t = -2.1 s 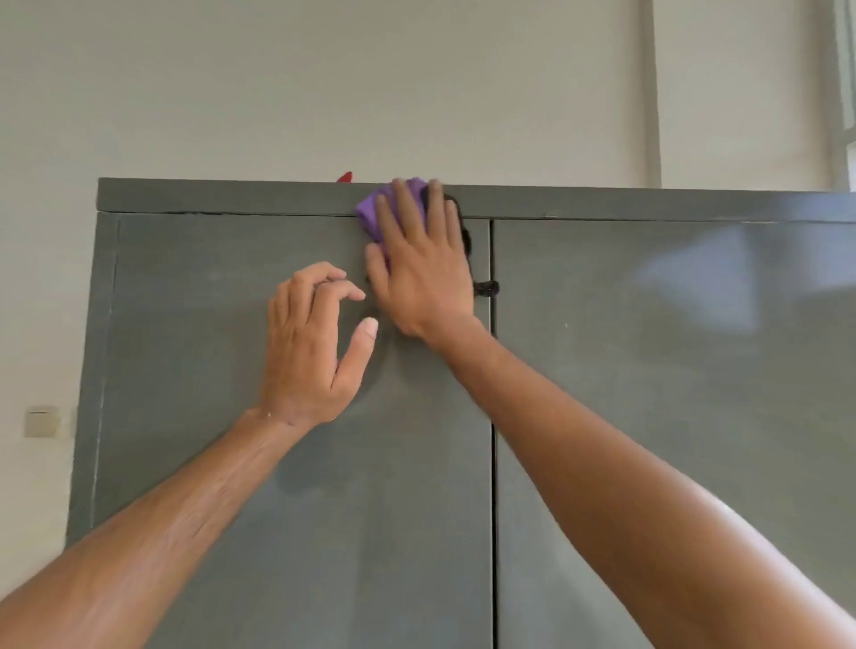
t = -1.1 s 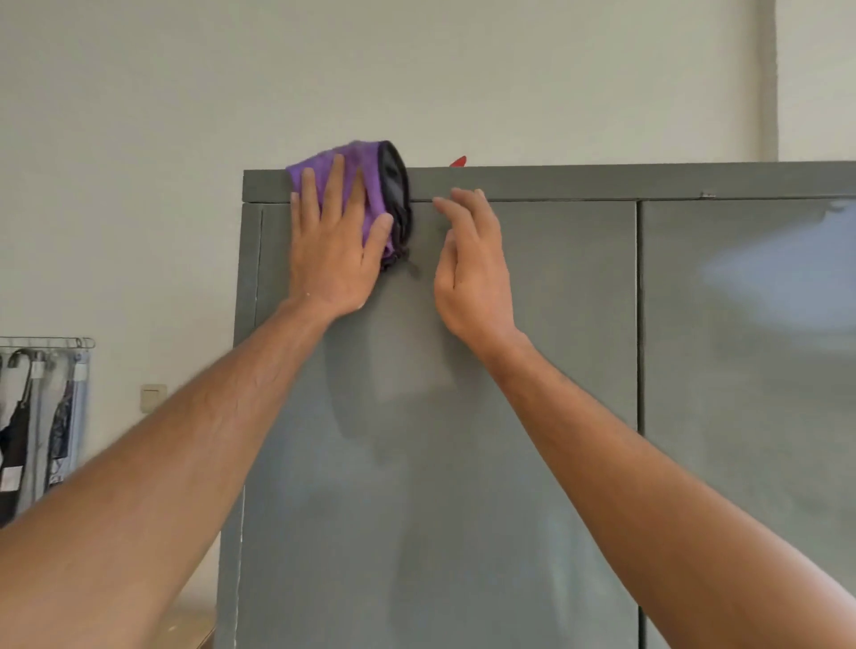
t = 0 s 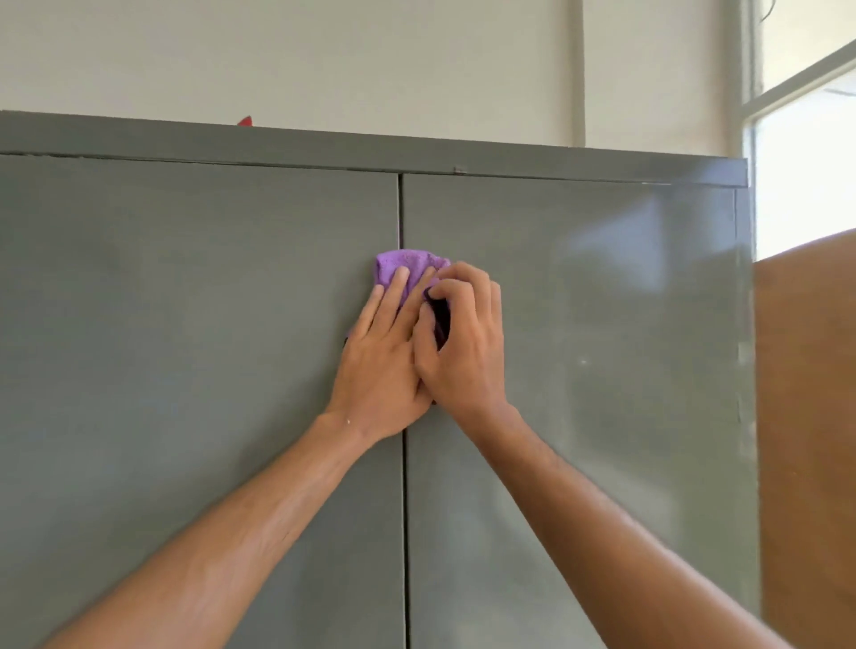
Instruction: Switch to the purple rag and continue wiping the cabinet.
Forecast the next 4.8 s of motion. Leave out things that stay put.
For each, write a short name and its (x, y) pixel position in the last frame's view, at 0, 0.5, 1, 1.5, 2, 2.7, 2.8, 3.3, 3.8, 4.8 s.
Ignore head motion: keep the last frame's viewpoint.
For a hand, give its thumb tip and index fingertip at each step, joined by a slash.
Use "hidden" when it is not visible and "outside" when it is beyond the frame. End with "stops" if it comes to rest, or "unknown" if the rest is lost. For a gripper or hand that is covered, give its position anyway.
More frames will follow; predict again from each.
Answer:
purple rag with black trim: (412, 288) (451, 312) (596, 260) (722, 234) (745, 459) (732, 414) (728, 353) (649, 358) (530, 480) (374, 481)
left hand: (434, 355)/(437, 287) (477, 357)/(437, 256) (571, 262)/(556, 229) (596, 327)/(590, 268) (609, 343)/(604, 289) (607, 338)/(606, 294) (603, 332)/(603, 295) (523, 340)/(527, 335) (566, 503)/(524, 454) (427, 518)/(409, 460)
right hand: (436, 308)/(434, 292) (435, 316)/(475, 256) (559, 287)/(563, 241) (691, 215)/(741, 195) (710, 451)/(747, 420) (695, 401)/(741, 373) (690, 337)/(739, 314) (602, 350)/(643, 314) (514, 499)/(504, 431) (460, 393)/(442, 365)

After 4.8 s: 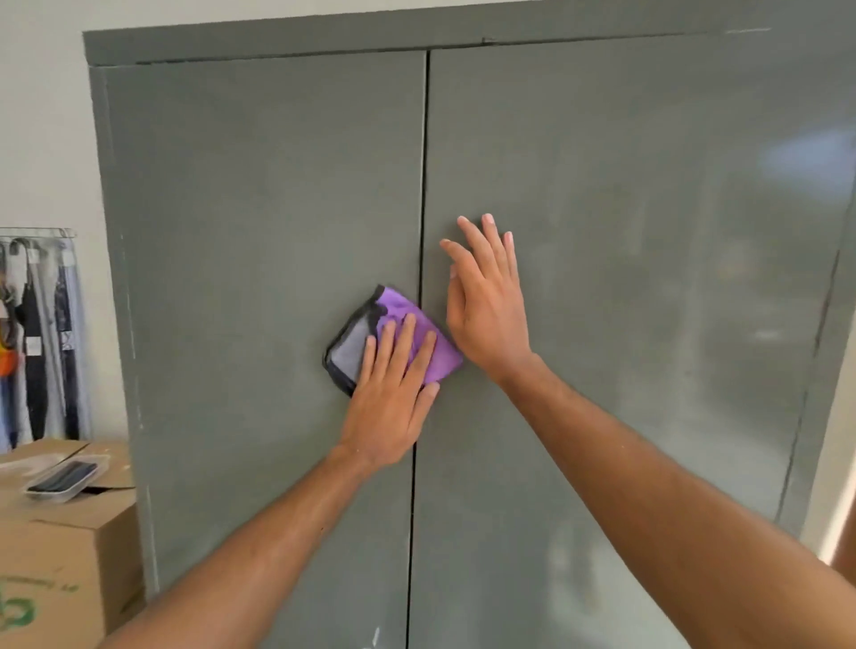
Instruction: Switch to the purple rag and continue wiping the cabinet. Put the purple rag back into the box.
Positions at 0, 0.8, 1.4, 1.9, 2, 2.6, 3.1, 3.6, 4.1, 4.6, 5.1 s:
purple rag with black trim: (388, 343) (114, 246) (135, 429) (123, 269) (120, 268) (36, 340) (30, 383) outside (13, 414) (35, 416) (76, 396)
left hand: (429, 380)/(421, 333) (160, 250)/(143, 216) (176, 439)/(170, 402) (182, 286)/(130, 245) (162, 283)/(122, 249) (29, 304)/(45, 297) outside/(34, 357) outside outside outside/(10, 401) (66, 379)/(80, 378)
right hand: (465, 274)/(453, 248) (276, 290)/(256, 261) (269, 292)/(255, 261) (267, 290)/(254, 262) (266, 292)/(253, 264) (46, 325)/(91, 316) (63, 360)/(61, 359) (49, 401)/(41, 398) (77, 394)/(78, 396) (95, 399)/(96, 397) (80, 381)/(80, 383)

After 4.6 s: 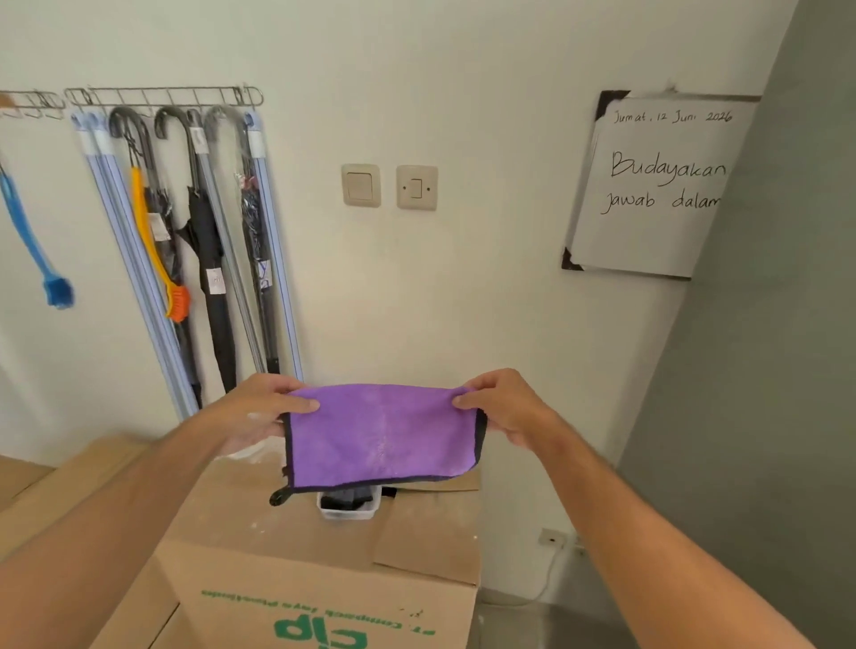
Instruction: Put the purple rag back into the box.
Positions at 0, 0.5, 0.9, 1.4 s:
purple rag with black trim: (380, 436) (383, 384) (354, 407) (355, 471)
left hand: (322, 411)/(319, 406) (359, 358)/(373, 354) (344, 387)/(357, 391) (337, 471)/(351, 455)
right hand: (456, 405)/(456, 402) (378, 360)/(377, 362) (386, 373)/(375, 369) (373, 461)/(379, 433)

